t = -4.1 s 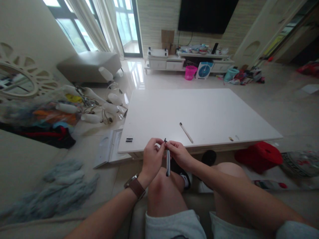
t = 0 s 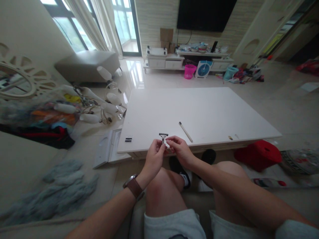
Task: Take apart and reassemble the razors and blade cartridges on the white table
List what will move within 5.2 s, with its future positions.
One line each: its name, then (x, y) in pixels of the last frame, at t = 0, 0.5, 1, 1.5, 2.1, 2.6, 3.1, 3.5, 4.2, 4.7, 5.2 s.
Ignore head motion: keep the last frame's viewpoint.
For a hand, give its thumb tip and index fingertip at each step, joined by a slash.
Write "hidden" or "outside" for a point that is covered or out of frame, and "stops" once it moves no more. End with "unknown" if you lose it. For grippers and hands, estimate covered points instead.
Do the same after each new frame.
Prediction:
silver and black razor handle: (163, 143) (162, 143) (165, 145) (165, 145) (165, 144) (164, 143) (155, 143) (155, 143) (156, 143) (158, 145) (157, 142)
dark razor blade cartridge: (163, 134) (164, 136) (166, 138) (166, 138) (166, 138) (167, 138) (165, 140) (164, 141) (164, 142) (166, 140) (198, 122)
left hand: (166, 143)/(165, 145) (163, 142)/(166, 147) (166, 143)/(169, 148) (168, 142)/(169, 149) (168, 143)/(168, 152) (166, 143)/(168, 150) (163, 141)/(163, 142) (163, 141)/(163, 144) (165, 141)/(165, 142) (167, 145)/(165, 145) (162, 142)/(165, 142)
right hand: (167, 141)/(166, 140) (171, 137)/(169, 137) (170, 138)/(168, 139) (169, 139)/(169, 140) (169, 139)/(170, 142) (169, 138)/(170, 140) (166, 143)/(167, 140) (165, 144)/(166, 143) (165, 143)/(167, 141) (164, 144)/(167, 142) (199, 126)/(198, 122)

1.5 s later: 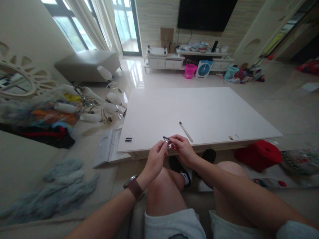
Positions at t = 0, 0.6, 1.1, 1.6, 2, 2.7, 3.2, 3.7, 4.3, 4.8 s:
silver and black razor handle: (165, 145) (165, 144) (164, 143) (156, 143) (156, 143) (157, 143) (158, 145) (157, 142) (160, 142) (161, 141)
dark razor blade cartridge: (166, 138) (167, 138) (167, 138) (165, 140) (164, 142) (165, 142) (166, 140) (198, 122) (201, 132) (201, 132)
left hand: (169, 143)/(170, 149) (169, 143)/(168, 152) (166, 143)/(168, 150) (163, 141)/(163, 142) (163, 142)/(164, 144) (165, 141)/(165, 143) (168, 145)/(166, 145) (163, 142)/(165, 142) (165, 144)/(162, 142) (161, 141)/(165, 142)
right hand: (170, 139)/(169, 141) (169, 139)/(170, 142) (169, 138)/(171, 140) (166, 143)/(167, 140) (166, 145)/(166, 143) (166, 143)/(167, 141) (164, 144)/(167, 142) (199, 126)/(199, 123) (202, 135)/(202, 133) (188, 128)/(186, 128)

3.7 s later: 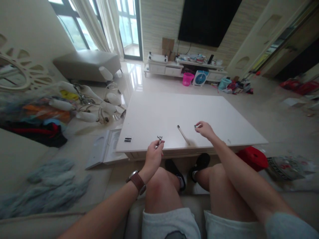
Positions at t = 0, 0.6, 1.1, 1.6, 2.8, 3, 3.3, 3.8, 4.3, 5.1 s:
dark razor blade cartridge: (196, 126) (197, 136) stops
dark razor blade cartridge: (128, 138) (128, 138) (128, 138) (128, 138) (142, 130) (158, 127) (174, 130) (172, 131) (172, 132) (167, 134)
left hand: (164, 143)/(165, 143) (165, 144)/(162, 142) (163, 141)/(166, 143) (162, 140)/(166, 141) (158, 136)/(162, 138) unknown
right hand: (196, 130)/(196, 127) (198, 139)/(198, 137) (185, 132)/(184, 132) (136, 139)/(138, 137) (141, 129)/(143, 131) (156, 125)/(159, 128) (173, 129)/(176, 130) (172, 130)/(175, 131) (173, 132)/(172, 130) (169, 134)/(172, 134)

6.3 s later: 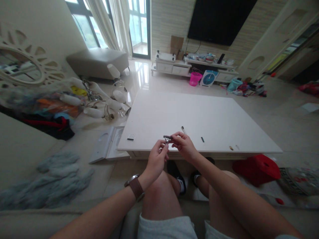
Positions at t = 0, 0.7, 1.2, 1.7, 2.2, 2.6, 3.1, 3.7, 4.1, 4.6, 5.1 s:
silver and black razor handle: (165, 143) (165, 144) (165, 143) (165, 144) (163, 145) (163, 144) (164, 143) (165, 145) (164, 150) (164, 161) (164, 163)
dark razor blade cartridge: (167, 137) (167, 136) (167, 136) (167, 137) (165, 139) (165, 138) (166, 137) (169, 140) (168, 141) (163, 149) (166, 148)
left hand: (169, 144)/(169, 145) (168, 143)/(169, 145) (168, 144)/(168, 146) (168, 144)/(168, 146) (168, 144)/(167, 147) (167, 143)/(166, 146) (167, 143)/(167, 146) (169, 144)/(167, 149) (166, 143)/(169, 150) (163, 142)/(160, 159) (164, 142)/(168, 161)
right hand: (172, 137)/(173, 138) (172, 140)/(171, 137) (170, 140)/(170, 138) (170, 141)/(170, 139) (167, 144)/(168, 140) (167, 142)/(167, 139) (170, 140)/(169, 139) (170, 145)/(170, 140) (170, 145)/(168, 137) (167, 153)/(164, 145) (164, 153)/(164, 151)

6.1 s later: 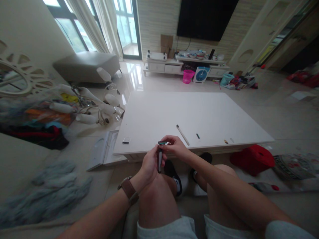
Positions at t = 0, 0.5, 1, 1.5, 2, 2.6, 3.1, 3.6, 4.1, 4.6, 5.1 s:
left hand: (160, 144)/(164, 150) (157, 143)/(160, 148) (157, 143)/(160, 152) (157, 145)/(160, 154) (157, 145)/(159, 155) stops
right hand: (160, 147)/(161, 145) (161, 143)/(164, 144) (160, 145)/(161, 146) (160, 147)/(160, 148) (160, 148)/(158, 149) (161, 150)/(158, 151) stops

